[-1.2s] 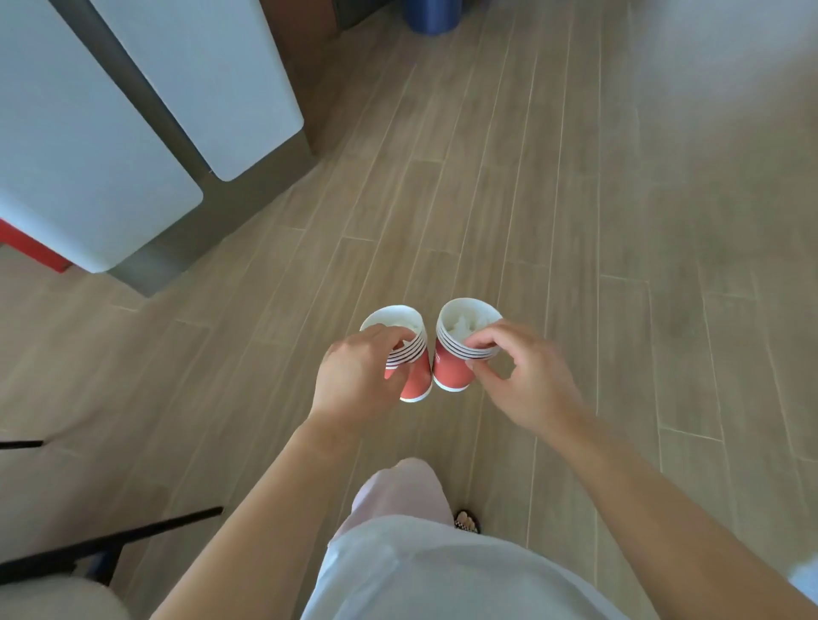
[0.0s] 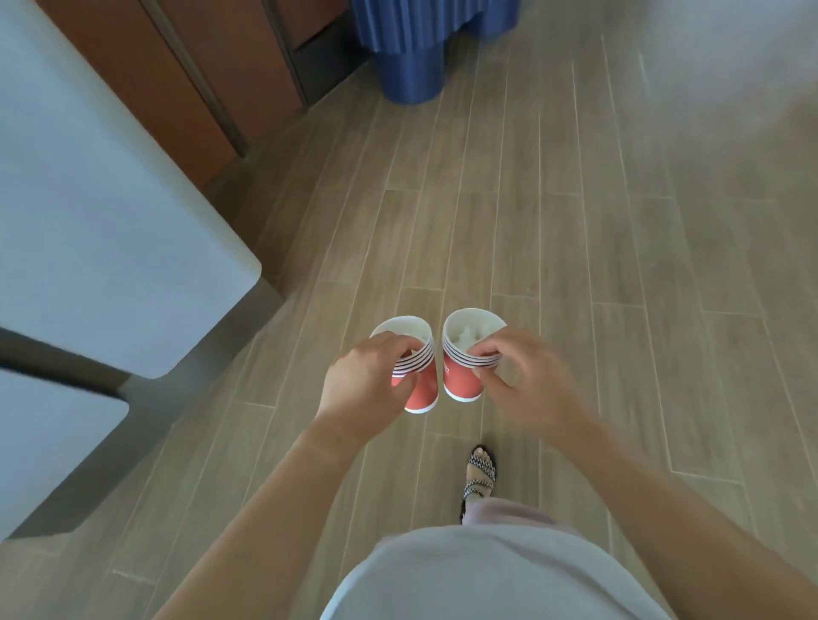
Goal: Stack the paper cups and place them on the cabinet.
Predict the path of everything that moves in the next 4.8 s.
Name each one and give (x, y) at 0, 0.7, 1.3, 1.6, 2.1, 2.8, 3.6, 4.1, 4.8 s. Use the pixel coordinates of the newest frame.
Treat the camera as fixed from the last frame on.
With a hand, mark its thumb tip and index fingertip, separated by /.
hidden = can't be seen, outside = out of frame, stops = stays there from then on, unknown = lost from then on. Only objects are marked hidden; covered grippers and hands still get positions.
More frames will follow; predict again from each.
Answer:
stack of red paper cups: (410, 362) (398, 85) outside outside outside outside outside outside outside
stack of red paper cups: (470, 353) (430, 80) outside outside outside outside outside outside outside
left hand: (405, 375)/(417, 344) (395, 94)/(404, 77) outside outside outside outside outside outside outside
right hand: (483, 369)/(474, 356) (440, 91)/(432, 80) outside outside outside outside outside outside outside

